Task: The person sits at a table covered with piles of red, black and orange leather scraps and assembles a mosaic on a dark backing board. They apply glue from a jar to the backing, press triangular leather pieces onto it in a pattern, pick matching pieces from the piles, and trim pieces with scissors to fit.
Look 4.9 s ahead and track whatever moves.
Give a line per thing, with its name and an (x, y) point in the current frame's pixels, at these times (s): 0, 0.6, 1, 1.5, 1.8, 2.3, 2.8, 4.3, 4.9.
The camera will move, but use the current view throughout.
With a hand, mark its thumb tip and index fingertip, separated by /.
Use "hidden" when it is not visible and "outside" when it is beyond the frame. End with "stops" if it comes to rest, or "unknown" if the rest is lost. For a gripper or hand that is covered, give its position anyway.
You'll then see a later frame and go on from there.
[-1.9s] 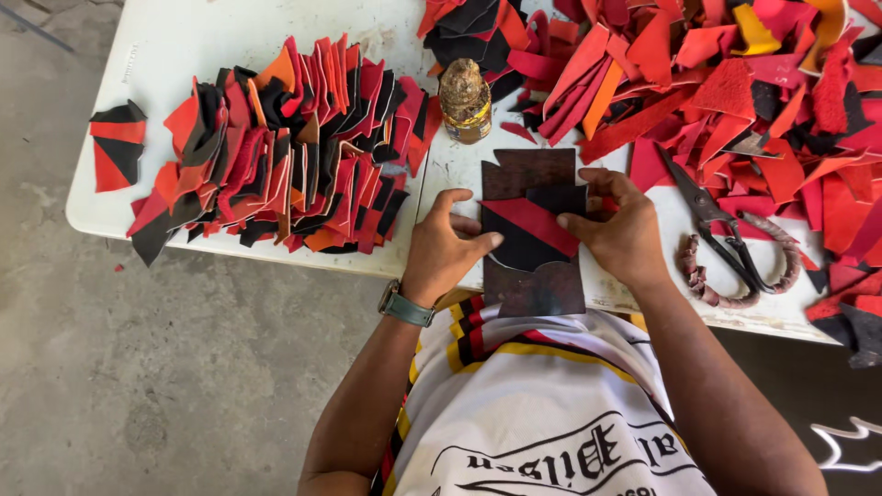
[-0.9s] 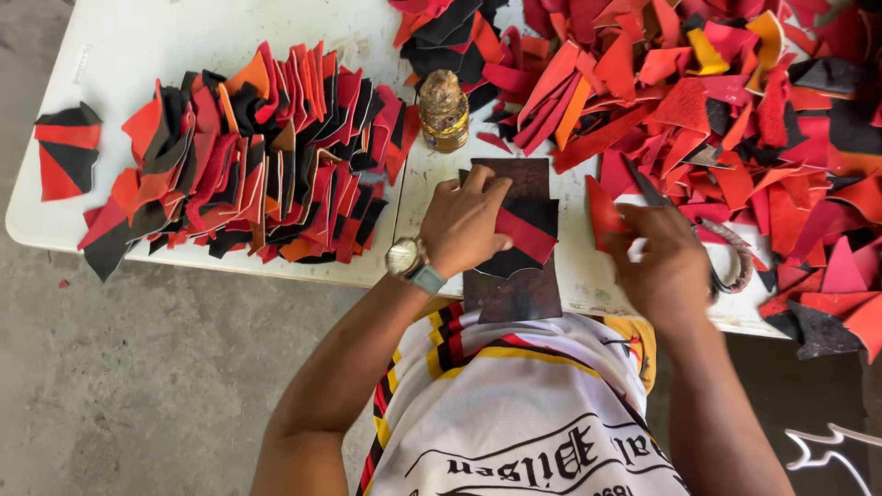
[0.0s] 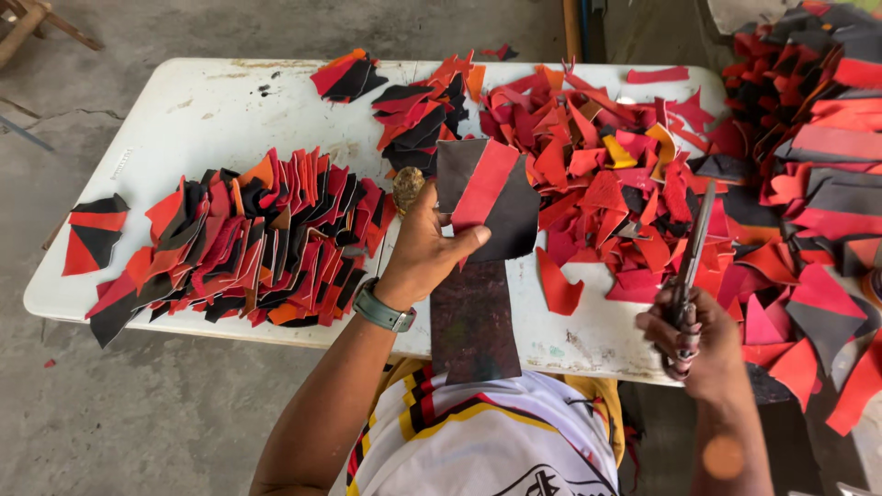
black leather patch with red stripe: (485, 197) (519, 208) (509, 204) (500, 141) (507, 144) (522, 176) (524, 191) (474, 303) (474, 301)
scissors with wrapped handles: (688, 287) (610, 239) (596, 238) (543, 273) (546, 274) (551, 276) (554, 276) (661, 295) (662, 293)
left hand: (483, 230)/(472, 189) (510, 249)/(503, 223) (518, 259)/(515, 232) (533, 227)/(511, 182) (538, 231)/(519, 186) (540, 237)/(527, 196) (543, 255)/(532, 215) (443, 313)/(429, 271) (441, 311)/(424, 274)
right hand: (642, 316)/(656, 307) (560, 247)/(563, 256) (539, 262)/(563, 252) (512, 281)/(516, 286) (515, 272)/(518, 286) (520, 276)/(518, 274) (519, 279)/(519, 282) (638, 299)/(645, 307) (637, 300)/(651, 303)

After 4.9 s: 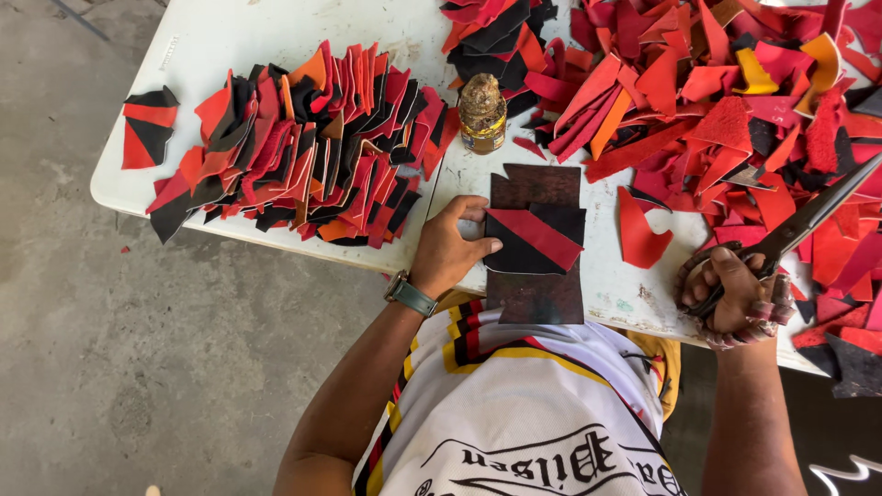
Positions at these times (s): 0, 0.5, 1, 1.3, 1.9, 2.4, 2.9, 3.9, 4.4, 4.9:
black leather patch with red stripe: (533, 238) (533, 239) (537, 238) (533, 238) (533, 238) (533, 238) (533, 238) (545, 236) (560, 188) (591, 174)
scissors with wrapped handles: (766, 254) (762, 256) (765, 256) (760, 257) (765, 254) (763, 254) (767, 253) (763, 251) (688, 257) (638, 256)
left hand: (497, 245)/(484, 203) (498, 245)/(487, 209) (525, 221)/(522, 180) (471, 250)/(468, 220) (520, 335)/(515, 262) (519, 328)/(513, 263) (521, 327)/(511, 261) (557, 250)/(548, 201) (580, 170)/(594, 133) (599, 173)/(636, 135)
right hand: (728, 258)/(747, 264) (724, 255)/(741, 266) (726, 254)/(739, 268) (716, 254)/(724, 269) (728, 260)/(742, 264) (751, 265)/(751, 272) (737, 257)/(742, 268) (719, 251)/(720, 267) (646, 273)/(643, 285) (603, 279)/(612, 277)

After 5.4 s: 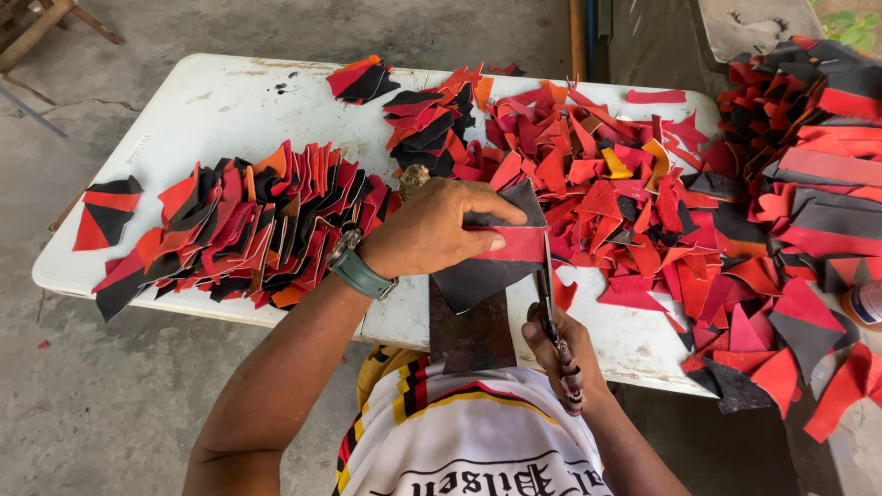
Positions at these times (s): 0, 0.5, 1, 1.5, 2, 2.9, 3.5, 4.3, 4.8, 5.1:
black leather patch with red stripe: (492, 245) (494, 248) (503, 275) (509, 301) (460, 299) (465, 289) (463, 293) (459, 292) stops
scissors with wrapped handles: (551, 314) (546, 317) (550, 320) (557, 334) (620, 301) (619, 293) stops
left hand: (496, 243)/(518, 217) (501, 246)/(522, 221) (511, 275)/(532, 253) (518, 304)/(541, 283) (478, 295)/(494, 264) (485, 351)/(482, 310) (490, 390)/(484, 320) (487, 375)/(475, 321) stops
right hand: (525, 327)/(535, 337) (523, 329)/(536, 349) (523, 332)/(534, 351) (528, 335)/(531, 345) (613, 332)/(635, 323) (546, 276)/(551, 273) (645, 399)/(640, 383) (493, 374)/(491, 338) (493, 377)/(491, 340) (493, 378)/(495, 355)

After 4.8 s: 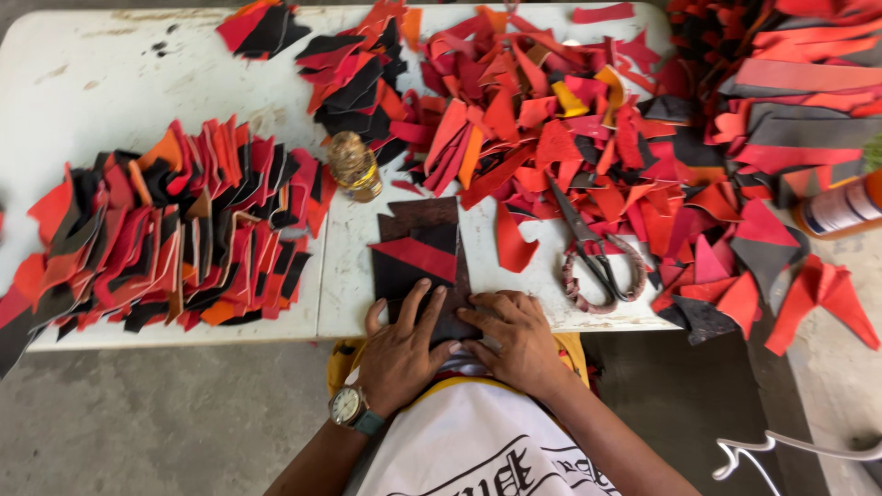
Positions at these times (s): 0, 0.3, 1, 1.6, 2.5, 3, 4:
red-orange leather scrap: hidden hidden hidden (683, 170) (688, 179) (664, 129) hidden
left hand: (456, 344)/(439, 288) (454, 347)/(438, 291) (452, 345)/(437, 288) (398, 301)/(378, 265) (377, 294)/(361, 267) (366, 295)/(349, 268) (383, 291)/(366, 263)
right hand: (467, 349)/(460, 312) (467, 350)/(466, 327) (633, 216)/(644, 188) (709, 172)/(716, 170) (706, 178)/(731, 165) (647, 146)/(652, 139) (555, 109)/(577, 90)

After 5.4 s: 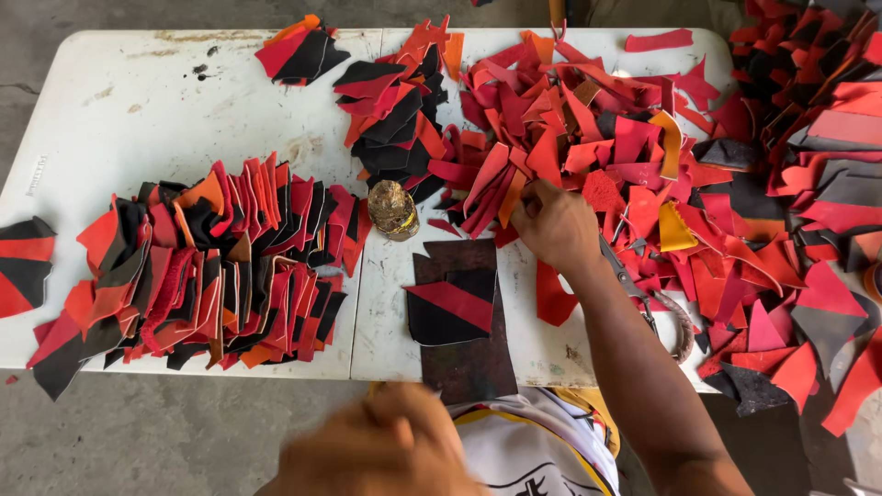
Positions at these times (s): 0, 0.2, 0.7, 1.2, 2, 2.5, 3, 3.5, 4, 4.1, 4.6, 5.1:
scissors with wrapped handles: (634, 289) (634, 289) (634, 289) (634, 289) (634, 289) (634, 289) (634, 289) (634, 289) (634, 289) (634, 289) (627, 306) (678, 312)
orange leather strip: (511, 198) (513, 187) (506, 204) (506, 236) (570, 249) (613, 258) stops
tapered red leather strip: hidden hidden hidden hidden hidden (511, 224) (493, 268) (525, 281) (552, 343) (558, 312) (487, 239) (534, 210)
left hand: outside/(446, 461) (396, 352)/(392, 336) (495, 261)/(491, 250) (509, 239)/(507, 239) (496, 267)/(488, 243) (490, 242)/(493, 226) (477, 289)/(477, 277) (493, 303)/(492, 286) (538, 325)/(567, 301) (536, 305)/(552, 284) (483, 251)/(477, 235) (532, 221)/(528, 211)
right hand: (511, 218)/(523, 205) (501, 210)/(521, 201) (520, 219)/(531, 211) (520, 275)/(527, 251) (633, 264)/(662, 243) (584, 329)/(589, 318) (601, 328)/(610, 315) (526, 305)/(526, 289) (562, 341)/(565, 297) (594, 324)/(603, 289) (640, 349)/(660, 319) (628, 317)/(626, 332)

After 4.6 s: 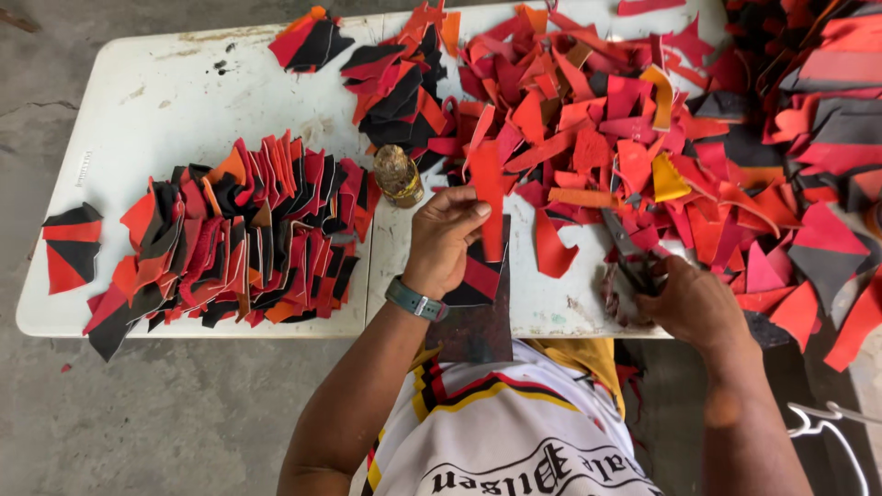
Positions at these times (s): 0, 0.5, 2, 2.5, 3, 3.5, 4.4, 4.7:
scissors with wrapped handles: (631, 262) (679, 259) (579, 266) (573, 263) (575, 267) (590, 267) (610, 244) (610, 244)
tapered red leather strip: (488, 197) (530, 162) (568, 146) (562, 158) (563, 189) (582, 219) (542, 267) (534, 277)
left hand: (485, 208)/(479, 194) (527, 173)/(524, 164) (568, 182)/(568, 134) (567, 198)/(567, 150) (566, 205)/(568, 157) (579, 232)/(582, 182) (526, 352)/(531, 343) (476, 300)/(489, 275)
right hand: (645, 302)/(665, 272) (630, 267)/(630, 284) (549, 280)/(557, 279) (546, 275)/(550, 285) (545, 277)/(548, 295) (554, 265)/(553, 285) (551, 360)/(550, 350) (556, 285)/(558, 279)

